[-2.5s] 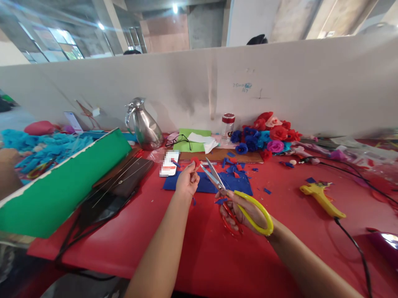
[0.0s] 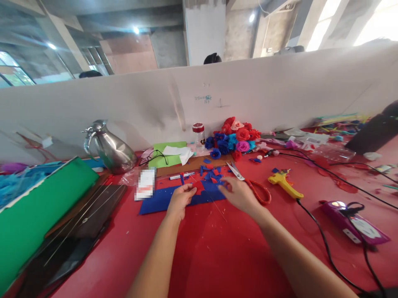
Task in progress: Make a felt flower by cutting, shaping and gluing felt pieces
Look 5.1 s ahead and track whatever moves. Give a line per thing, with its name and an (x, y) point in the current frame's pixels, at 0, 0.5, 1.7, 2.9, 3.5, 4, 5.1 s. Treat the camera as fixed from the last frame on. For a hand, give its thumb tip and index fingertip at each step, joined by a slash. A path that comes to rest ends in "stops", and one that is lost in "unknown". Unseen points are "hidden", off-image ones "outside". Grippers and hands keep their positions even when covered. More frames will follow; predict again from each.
scissors with yellow and red handles: (248, 185) (248, 185) (248, 185) (243, 184) (252, 177) (223, 192) (220, 198)
small red felt piece: (198, 188) (200, 191) (202, 192) (202, 184) (196, 181) (194, 182) (192, 183)
left hand: (201, 188)/(195, 187) (204, 190)/(200, 189) (207, 187)/(201, 188) (204, 186)/(199, 186) (197, 181)/(191, 184) (192, 180)/(184, 185) (193, 180)/(185, 186)
right hand: (222, 186)/(221, 182) (216, 187)/(220, 193) (227, 184)/(222, 188) (244, 193)/(244, 181) (251, 181)/(255, 173) (215, 194)/(212, 192) (211, 197)/(213, 199)

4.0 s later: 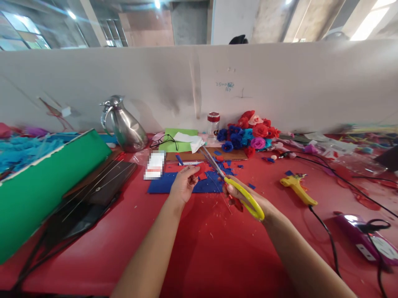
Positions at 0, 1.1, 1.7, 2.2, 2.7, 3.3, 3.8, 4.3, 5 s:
scissors with yellow and red handles: (231, 185) (227, 190) (228, 190) (234, 190) (238, 184) (250, 182) (255, 185) stops
small red felt piece: (201, 171) (200, 171) (200, 172) (199, 172) (198, 171) (213, 182) (220, 180) (218, 183) (211, 178)
left hand: (200, 168)/(191, 172) (202, 169)/(192, 173) (200, 169)/(191, 172) (199, 170)/(192, 170) (197, 167)/(188, 172) (218, 182)/(214, 182) (221, 182)/(214, 182) (222, 182)/(216, 182) (216, 177)/(209, 179)
right hand: (224, 186)/(218, 183) (219, 187)/(219, 190) (222, 187)/(222, 189) (223, 189)/(224, 189) (229, 185)/(231, 181) (252, 183)/(254, 182) (215, 186)/(219, 187) (219, 187)/(221, 191) (227, 179)/(226, 171)

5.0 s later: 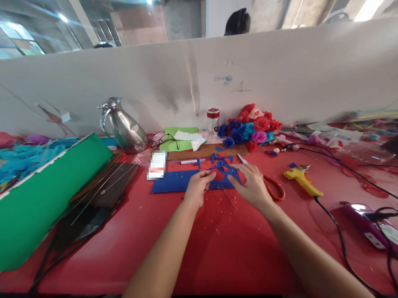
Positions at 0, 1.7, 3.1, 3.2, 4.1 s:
small red felt piece: (213, 175) (209, 179) (210, 201) stops
yellow hot glue gun: (302, 180) (297, 172) (236, 205) (236, 204) (242, 203)
left hand: (219, 173)/(212, 175) (215, 181)/(210, 180) (212, 200)/(210, 199) stops
right hand: (230, 175)/(228, 167) (291, 177)/(299, 175) (233, 214)/(229, 213) (234, 213)/(231, 214) (238, 211)/(238, 215)

